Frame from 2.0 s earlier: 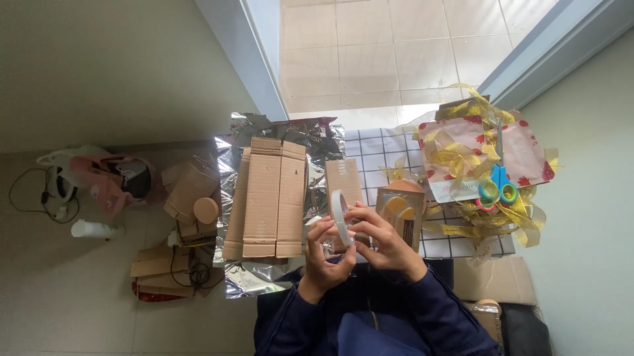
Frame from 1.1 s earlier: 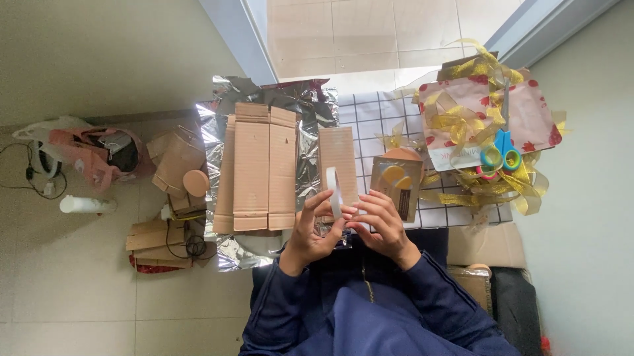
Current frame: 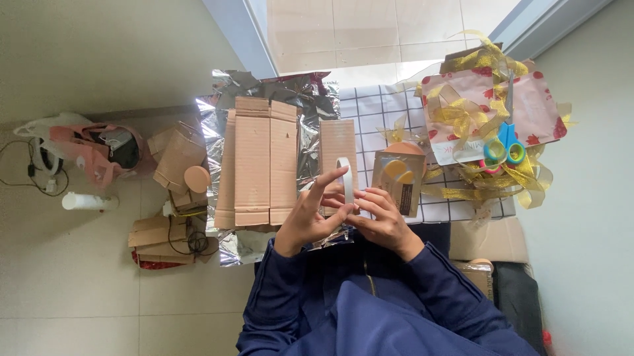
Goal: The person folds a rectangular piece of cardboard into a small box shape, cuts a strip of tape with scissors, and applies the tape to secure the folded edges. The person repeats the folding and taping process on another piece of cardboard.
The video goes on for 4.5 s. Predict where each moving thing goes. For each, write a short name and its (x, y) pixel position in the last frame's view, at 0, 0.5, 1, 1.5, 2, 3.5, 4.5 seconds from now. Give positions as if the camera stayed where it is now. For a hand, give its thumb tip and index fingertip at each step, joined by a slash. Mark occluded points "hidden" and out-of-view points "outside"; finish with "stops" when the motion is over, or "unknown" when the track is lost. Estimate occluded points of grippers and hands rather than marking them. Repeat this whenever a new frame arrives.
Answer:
white tape roll: (346, 181) (345, 166) (344, 160) (346, 161) (344, 162) (353, 157) (352, 162)
left hand: (352, 210)/(347, 165) (347, 197)/(345, 161) (350, 190)/(344, 151) (351, 192)/(348, 152) (350, 193)/(349, 151) (359, 185)/(359, 145) (355, 191)/(351, 144)
right hand: (347, 217)/(345, 219) (347, 216)/(342, 216) (348, 215)/(342, 215) (348, 212)/(342, 210) (349, 208)/(342, 202) (353, 206)/(353, 199) (353, 209)/(349, 198)

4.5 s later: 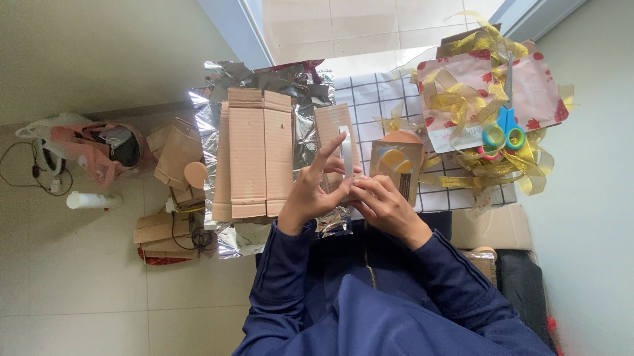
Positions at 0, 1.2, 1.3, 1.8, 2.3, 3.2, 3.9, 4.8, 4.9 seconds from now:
small folded cardboard box: (339, 148) (339, 149) (338, 149) (337, 151) (336, 147) (348, 177) (341, 157) (341, 152) (342, 152)
left hand: (350, 181)/(344, 133) (369, 174)/(373, 128) (370, 171)/(362, 136) (347, 205)/(343, 180) (342, 200)/(338, 190) (337, 154)/(329, 133) (340, 159)/(325, 125) (337, 151)/(321, 123) (337, 151)/(322, 124)
right hand: (350, 200)/(345, 189) (352, 197)/(349, 191) (352, 197)/(348, 189) (350, 200)/(347, 189) (348, 195)/(346, 189) (350, 153)/(346, 151) (342, 165)/(344, 131) stops

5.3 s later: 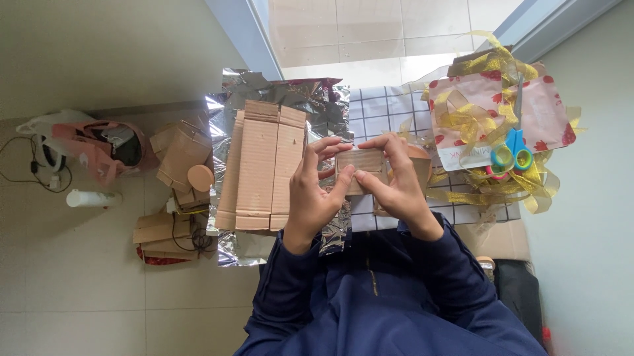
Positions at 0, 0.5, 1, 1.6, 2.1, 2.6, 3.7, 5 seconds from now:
small folded cardboard box: (361, 172) (360, 173) (360, 172) (361, 170) (361, 168) (362, 170) (363, 175) (365, 202)
left hand: (354, 167)/(339, 140) (353, 169)/(340, 143) (352, 167)/(343, 143) (351, 164)/(342, 140) (349, 163)/(340, 138) (350, 164)/(345, 145) (362, 200)/(345, 150) (366, 198)/(347, 164)
right hand: (356, 173)/(359, 148) (355, 179)/(360, 148) (355, 170)/(361, 150) (356, 179)/(360, 145) (355, 199)/(363, 138) (357, 194)/(368, 138) (363, 199)/(374, 136) (369, 194)/(363, 174)

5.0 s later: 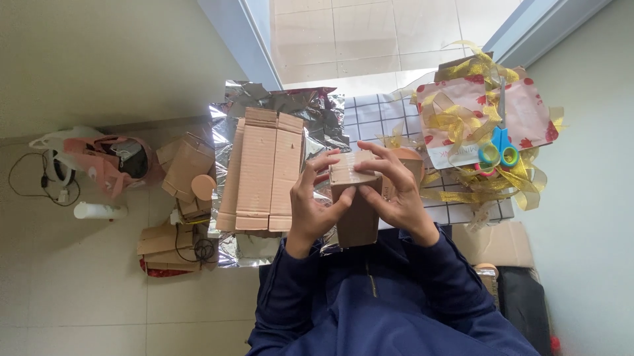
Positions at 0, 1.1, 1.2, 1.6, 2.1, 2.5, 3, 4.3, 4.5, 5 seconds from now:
small folded cardboard box: (356, 193) (354, 187) (354, 188) (355, 196) (354, 197) (354, 200) (355, 199) (340, 154) (341, 158) (338, 159)
left hand: (357, 190)/(338, 158) (352, 201)/(335, 173) (352, 204)/(334, 169) (352, 206)/(334, 171) (346, 193)/(333, 170) (348, 194)/(335, 170) (349, 193)/(343, 179) (339, 193)/(337, 195) (337, 196)/(336, 196) (339, 193)/(335, 190)
right hand: (359, 186)/(353, 166) (357, 190)/(364, 162) (356, 193)/(362, 162) (355, 197)/(359, 171) (355, 190)/(363, 174) (355, 189)/(363, 177) (356, 191)/(355, 178) (348, 197)/(346, 187) (348, 202)/(348, 192) (345, 196)/(347, 187)

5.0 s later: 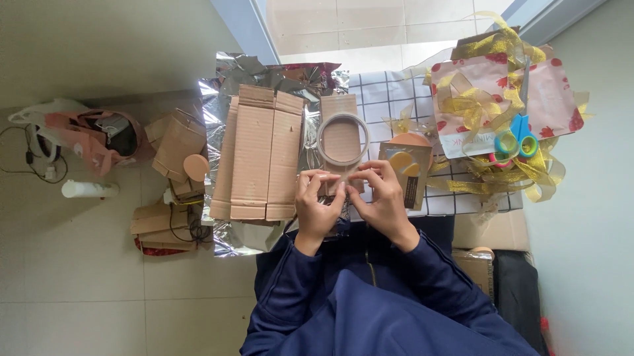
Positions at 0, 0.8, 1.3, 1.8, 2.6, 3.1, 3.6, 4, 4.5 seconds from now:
blue-handled scissors: (520, 125) (520, 125) (520, 125) (525, 114) (528, 123) (563, 116) (564, 116) (499, 130) (387, 166)
left hand: (341, 183)/(337, 180) (349, 178)/(341, 174) (486, 158)/(489, 129) (532, 140)/(549, 112) (532, 156)/(546, 108) (581, 153)/(597, 103) (601, 160)/(601, 105) (521, 180)/(503, 134) (409, 216)/(365, 174)
right hand: (348, 186)/(351, 177) (353, 174)/(355, 164) (495, 154)/(500, 128) (541, 132)/(556, 112) (546, 133)/(577, 111) (589, 133)/(613, 121) (617, 147)/(615, 131) (524, 156)/(523, 129) (385, 200)/(384, 149)

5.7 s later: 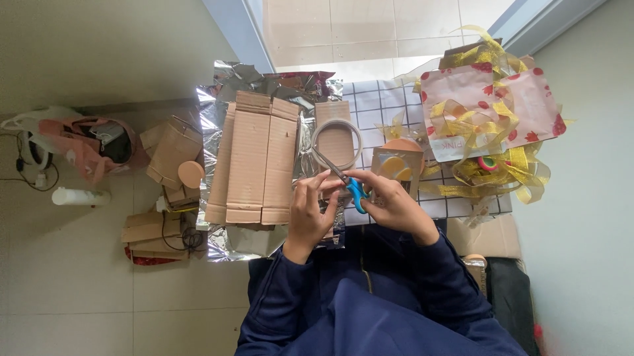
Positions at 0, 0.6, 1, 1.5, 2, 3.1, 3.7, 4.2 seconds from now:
blue-handled scissors: (350, 182) (344, 180) (344, 182) (345, 188) (349, 191) (347, 197) (346, 203) (348, 207)
left hand: (339, 192)/(330, 172) (336, 190)/(324, 165) (327, 185)/(318, 165) (327, 147)/(299, 130) (361, 163)/(340, 133) (347, 175)/(346, 152) (354, 176)/(343, 139) (344, 176)/(348, 145)
right hand: (360, 202)/(343, 172) (355, 202)/(339, 171) (353, 201)/(337, 170) (358, 207)/(340, 177) (361, 210)/(345, 182) (360, 210)/(339, 182) (362, 213)/(342, 193) (364, 217)/(340, 200)

